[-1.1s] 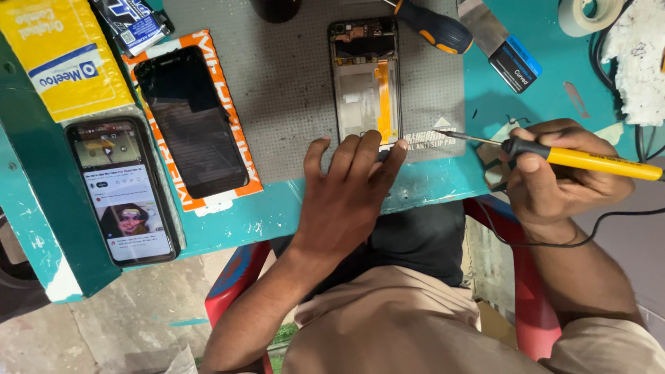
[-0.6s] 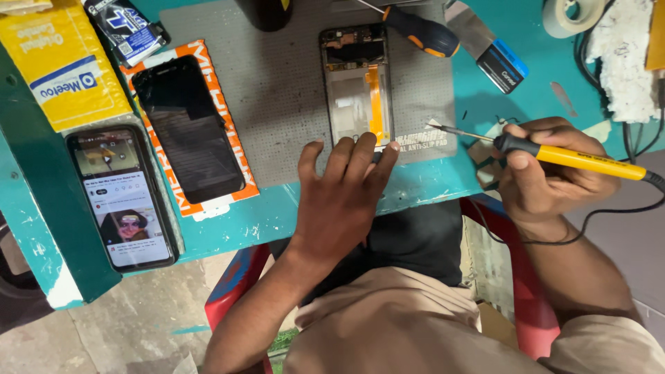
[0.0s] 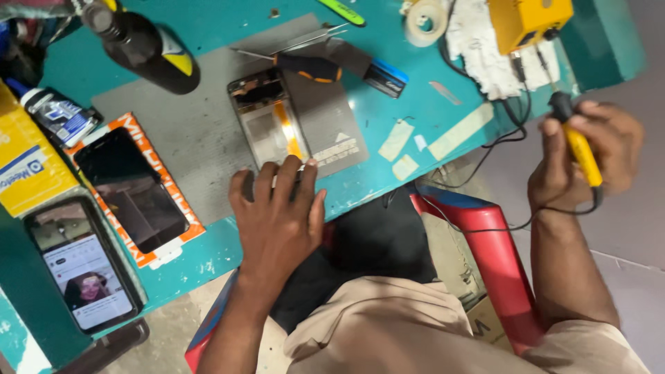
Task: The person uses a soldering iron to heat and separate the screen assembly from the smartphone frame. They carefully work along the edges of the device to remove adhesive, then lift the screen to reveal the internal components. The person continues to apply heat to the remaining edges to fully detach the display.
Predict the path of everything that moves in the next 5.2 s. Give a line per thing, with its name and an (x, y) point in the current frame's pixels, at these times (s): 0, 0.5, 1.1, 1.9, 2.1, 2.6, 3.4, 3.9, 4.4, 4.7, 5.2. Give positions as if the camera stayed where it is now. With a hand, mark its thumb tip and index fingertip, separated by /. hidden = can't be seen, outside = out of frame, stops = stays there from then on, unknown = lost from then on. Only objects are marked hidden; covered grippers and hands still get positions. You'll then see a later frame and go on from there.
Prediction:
yellow soldering iron: (574, 135) (592, 126) (600, 127) (573, 87) (566, 82) (560, 64) (570, 60) (537, 60) stops
opened smartphone frame with orange flex cable: (270, 125) (270, 125) (270, 125) (270, 125) (270, 125) (270, 125) (270, 125) (270, 125) (270, 125) (270, 125) (254, 133)
left hand: (318, 195)/(310, 165) (484, 119)/(508, 90) (518, 41)/(526, 36) (552, 44)/(541, 43) (558, 39)/(548, 42) (563, 33)/(546, 39) (554, 43)/(543, 37) (533, 47)/(527, 34) (454, 157)/(438, 142) (225, 192)/(212, 197) (216, 201)/(207, 190)
right hand: (555, 122)/(577, 123) (593, 116)/(607, 113) (604, 119)/(618, 115) (597, 86)/(618, 73) (591, 81)/(611, 68) (585, 65)/(606, 62) (591, 60)/(610, 53) (577, 97)/(577, 65) (474, 184)/(458, 167) (265, 184)/(275, 105) (256, 178)/(262, 108)

